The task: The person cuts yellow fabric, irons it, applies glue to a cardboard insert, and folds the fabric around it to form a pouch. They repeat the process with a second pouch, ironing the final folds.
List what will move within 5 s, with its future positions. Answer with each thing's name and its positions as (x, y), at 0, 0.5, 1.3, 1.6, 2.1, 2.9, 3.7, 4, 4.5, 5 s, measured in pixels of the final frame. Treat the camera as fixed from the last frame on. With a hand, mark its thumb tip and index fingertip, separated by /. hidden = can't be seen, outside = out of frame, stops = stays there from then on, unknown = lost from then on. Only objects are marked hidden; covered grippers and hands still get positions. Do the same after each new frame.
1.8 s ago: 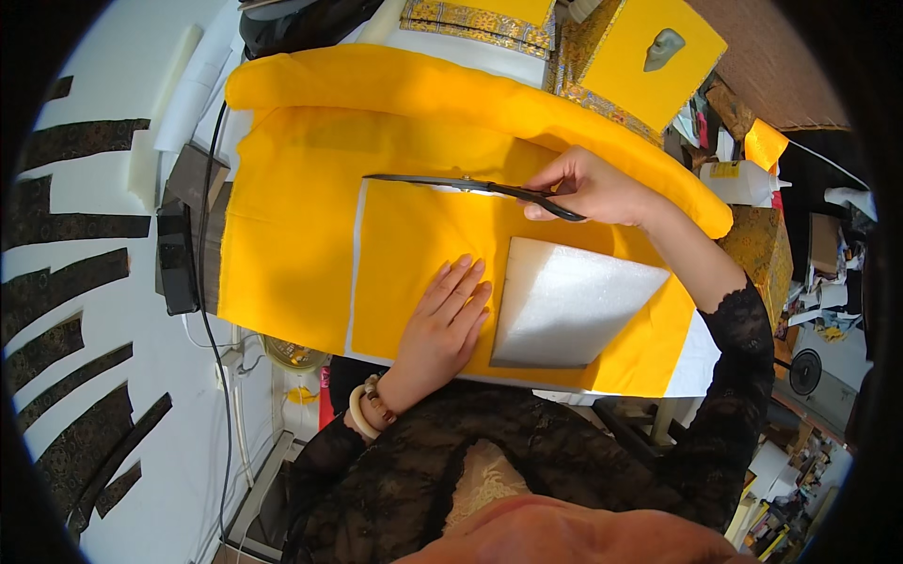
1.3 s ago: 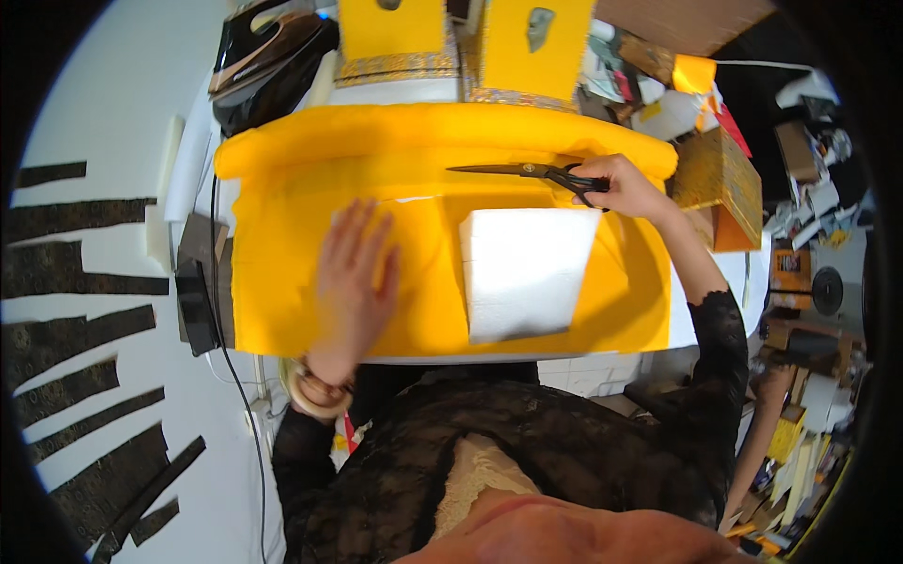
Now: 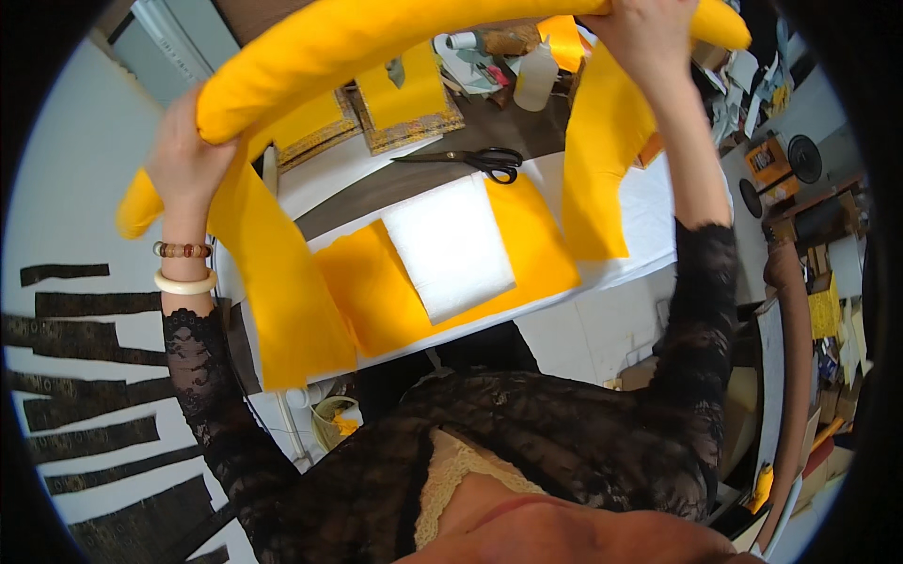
roll of yellow fabric: (395, 21) outside (555, 73) (345, 131) (638, 173) (777, 266) (784, 373) (790, 368) (757, 348) (757, 348)
cardboard insert with white foam backing: (450, 248) (450, 248) (450, 248) (450, 248) (450, 248) (450, 248) (450, 248) (450, 248) (450, 248) (428, 226)

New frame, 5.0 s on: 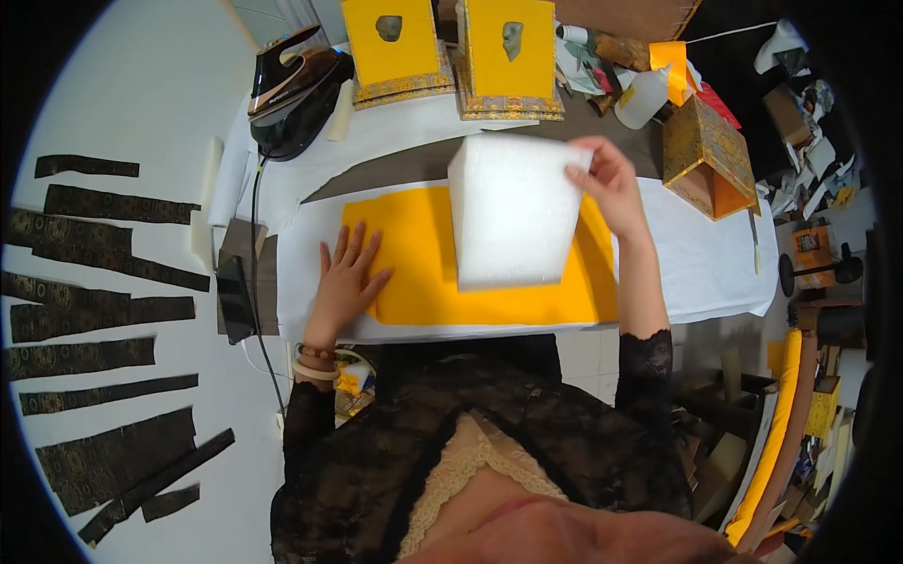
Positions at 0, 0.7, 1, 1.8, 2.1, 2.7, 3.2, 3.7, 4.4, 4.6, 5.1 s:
black tailor's scissors: (564, 154) (555, 149) (549, 148) hidden hidden hidden (600, 155) stops
cardboard insert with white foam backing: (516, 211) (406, 123) stops
black and copper cordless iron: (292, 78) (292, 78) (292, 78) (284, 80) (300, 73) (421, 209) (431, 209) (391, 247) (399, 304) (439, 294) (487, 269)
left hand: (386, 273)/(377, 233) (377, 301)/(372, 267) (410, 275)/(411, 232) (371, 296)/(362, 264) (380, 299)/(367, 263) (361, 292)/(355, 270) (361, 304)/(353, 282) (313, 311)/(307, 297) (310, 298)/(306, 283) (351, 282)/(352, 253) (406, 284)/(385, 246)
right hand: (563, 170)/(567, 148) (574, 152)/(574, 141) (565, 162)/(565, 144) (319, 36)/(293, 31) (304, 42)/(282, 39) (418, 192)/(423, 152) (423, 189)/(416, 158) (364, 228)/(361, 196) (410, 304)/(368, 283) (459, 296)/(420, 268) (502, 268)/(475, 235)

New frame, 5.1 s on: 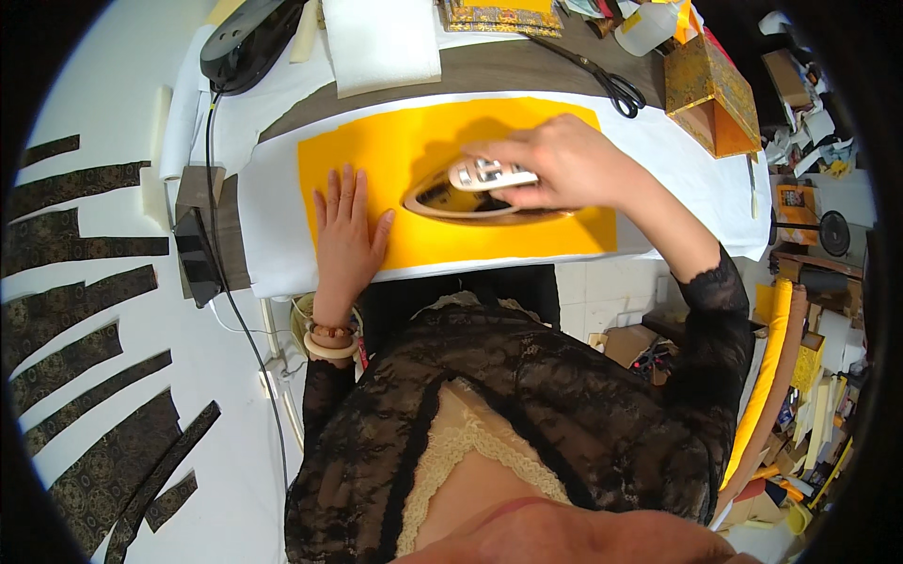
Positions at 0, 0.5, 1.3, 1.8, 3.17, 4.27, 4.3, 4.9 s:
black and copper cordless iron: (487, 190) (498, 107) (565, 178) (579, 209) (481, 177) (348, 239) (341, 228) (241, 7)
left hand: (388, 213)/(362, 171) (385, 215)/(361, 174) (439, 225)/(435, 176) (437, 225)/(435, 176) (354, 238)/(340, 210) (256, 257)/(253, 243) (257, 254)/(254, 240) (328, 214)/(308, 191)
right hand: (506, 189)/(473, 151) (491, 88)/(480, 60) (587, 185)/(579, 140) (600, 223)/(594, 179) (500, 182)/(489, 135) (347, 218)/(322, 196) (340, 203)/(321, 180) outside

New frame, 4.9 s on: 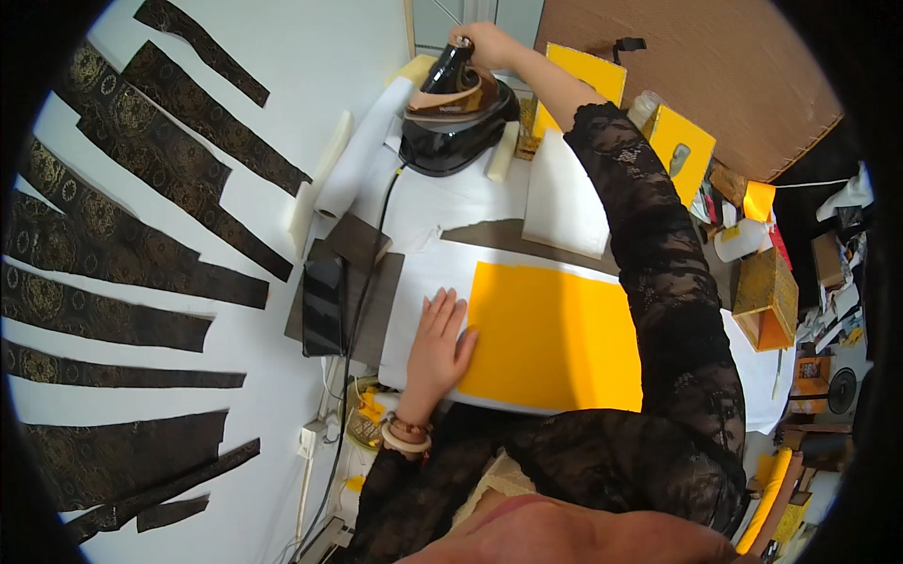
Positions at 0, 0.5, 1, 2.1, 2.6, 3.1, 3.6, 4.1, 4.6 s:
cardboard insert with white foam backing: (564, 197) (564, 197) (564, 197) (581, 178) (598, 329) (606, 323) (628, 332) (606, 341) (604, 340)
left hand: (474, 333)/(463, 304) (469, 334)/(461, 307) (465, 309)/(459, 273) (547, 198)/(530, 180) (557, 347)/(552, 317) (556, 346)/(544, 309) (566, 301)/(587, 292) (554, 308)/(562, 307) (560, 347)/(557, 312)
right hand: (468, 60)/(450, 44) (588, 145)/(575, 121) (686, 340)/(696, 323) (606, 212)/(620, 190) (607, 376)/(625, 341) (622, 379)/(646, 349) (656, 343)/(691, 304) (619, 366)/(645, 329) (622, 370)/(643, 342)

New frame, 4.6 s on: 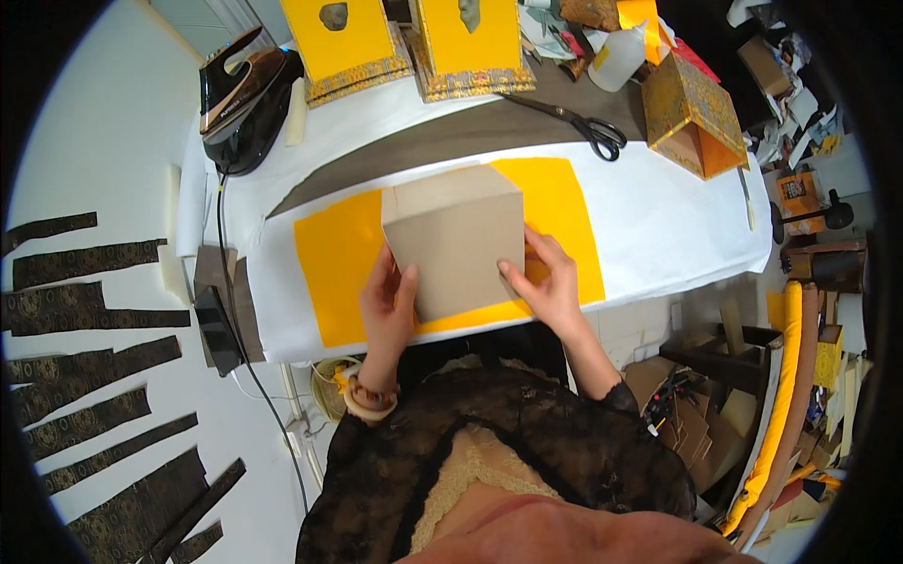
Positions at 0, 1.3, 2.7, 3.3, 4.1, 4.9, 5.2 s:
yellow display stand with elongated stone: (471, 37) (471, 37) (471, 37) (471, 37) (476, 32) (435, 25) (345, 90)
left hand: (413, 271)/(397, 236) (374, 272)/(379, 251) (437, 255)/(434, 212) (433, 257)/(428, 214) (389, 129)/(381, 111) (358, 77)/(380, 76) (284, 144)/(307, 140)
right hand: (504, 265)/(519, 222) (519, 256)/(519, 241) (343, 87)/(342, 87) (512, 44)/(510, 42) (501, 34)/(528, 43) (481, 39)/(491, 32) (396, 107)/(404, 86)

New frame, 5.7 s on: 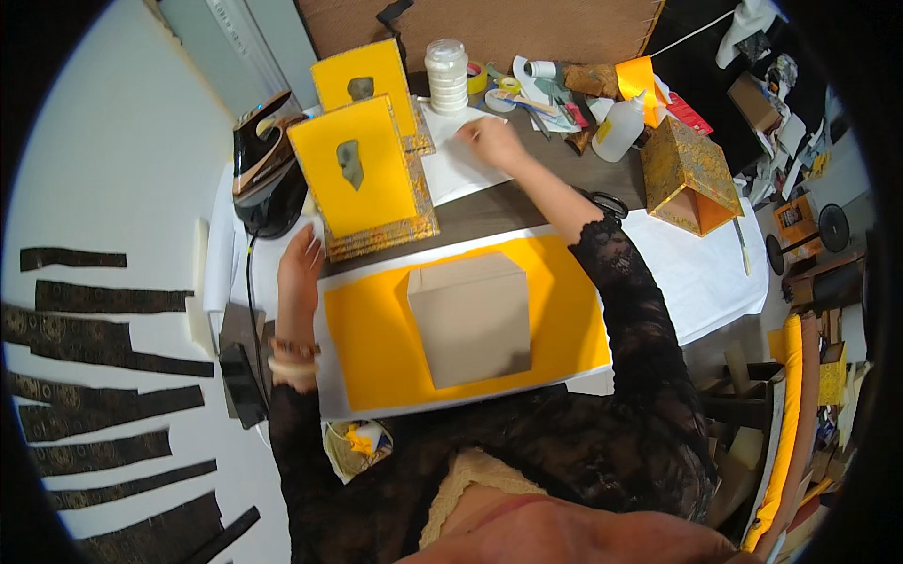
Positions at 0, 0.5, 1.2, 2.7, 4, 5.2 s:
wooden-handled glue brush: (531, 104) (526, 103) (483, 20) (472, 16) (585, 306) (571, 321)
left hand: (298, 234)/(308, 224) (336, 295)/(342, 284) (335, 327)/(343, 321) (335, 344)/(341, 336) (443, 322)/(419, 273) (443, 323)/(423, 278)
right hand: (462, 138)/(462, 135) (536, 112)/(540, 112) (501, 24)/(511, 25) outside (616, 289)/(604, 288) (587, 298)/(585, 297)

